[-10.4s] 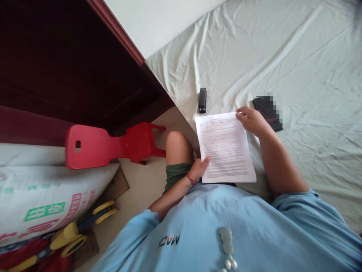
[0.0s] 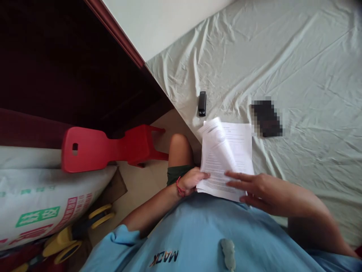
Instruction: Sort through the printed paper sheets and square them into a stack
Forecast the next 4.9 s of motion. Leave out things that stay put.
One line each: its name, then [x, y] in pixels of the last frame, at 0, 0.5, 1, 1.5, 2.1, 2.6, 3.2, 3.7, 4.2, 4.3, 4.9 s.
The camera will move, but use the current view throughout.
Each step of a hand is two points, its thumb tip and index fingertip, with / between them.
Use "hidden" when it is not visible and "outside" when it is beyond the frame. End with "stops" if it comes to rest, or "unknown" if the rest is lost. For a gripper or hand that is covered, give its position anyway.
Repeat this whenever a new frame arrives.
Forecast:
stack of printed paper sheets: [226, 160] [227, 158] [226, 160] [227, 159] [228, 158] [229, 159] [229, 158] [228, 158] [228, 157] [228, 157] [226, 151]
left hand: [213, 176]/[212, 179] [213, 173]/[215, 171] [206, 149]/[207, 153] [207, 149]/[212, 148] [212, 152]/[216, 152] [217, 155]/[217, 158] [214, 154]/[218, 158] [211, 149]/[215, 150] [210, 149]/[216, 151] [211, 149]/[216, 151] [206, 124]/[211, 131]
right hand: [242, 196]/[224, 187] [239, 133]/[235, 128] [219, 121]/[217, 125] [212, 123]/[210, 126] [215, 119]/[215, 124] [215, 119]/[210, 115] [211, 120]/[208, 121] [210, 121]/[210, 125] [210, 119]/[209, 123] [210, 119]/[211, 125] [207, 116]/[206, 119]

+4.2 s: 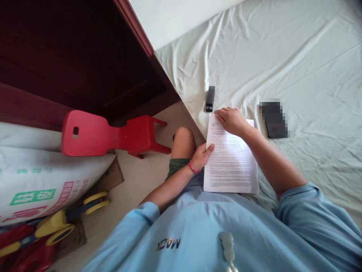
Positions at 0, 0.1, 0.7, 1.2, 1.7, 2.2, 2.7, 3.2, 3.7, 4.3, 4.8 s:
stack of printed paper sheets: [231, 154] [231, 154] [230, 148] [225, 145] [226, 146] [230, 141] [230, 139] [229, 138] [229, 139] [231, 148] [230, 148]
left hand: [215, 144]/[219, 147] [215, 145]/[219, 148] [213, 119]/[216, 127] [208, 122]/[215, 129] [208, 120]/[211, 131] [208, 114]/[206, 120] [209, 112]/[207, 117] [207, 115]/[207, 116] [208, 114]/[206, 116] [210, 123]/[207, 127] [209, 135]/[204, 140]
right hand: [216, 115]/[215, 119] [217, 115]/[217, 121] [214, 112]/[212, 115] [214, 113]/[209, 114] [215, 109]/[221, 117] [217, 106]/[220, 113] [219, 102]/[221, 109] [218, 110]/[207, 104] [220, 111]/[208, 106] [237, 125]/[230, 122] [234, 142]/[228, 139]

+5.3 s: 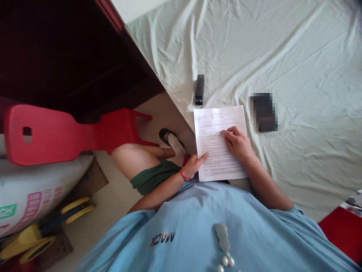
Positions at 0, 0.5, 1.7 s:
left hand: [209, 153]/[213, 153] [209, 152]/[213, 155] [202, 151]/[204, 154]
right hand: [227, 137]/[220, 134] [242, 130]/[244, 124] [241, 130]/[241, 132]

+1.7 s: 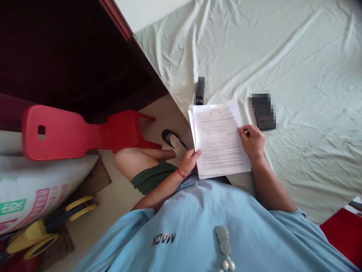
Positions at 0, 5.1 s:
stack of printed paper sheets: [220, 140] [202, 149]

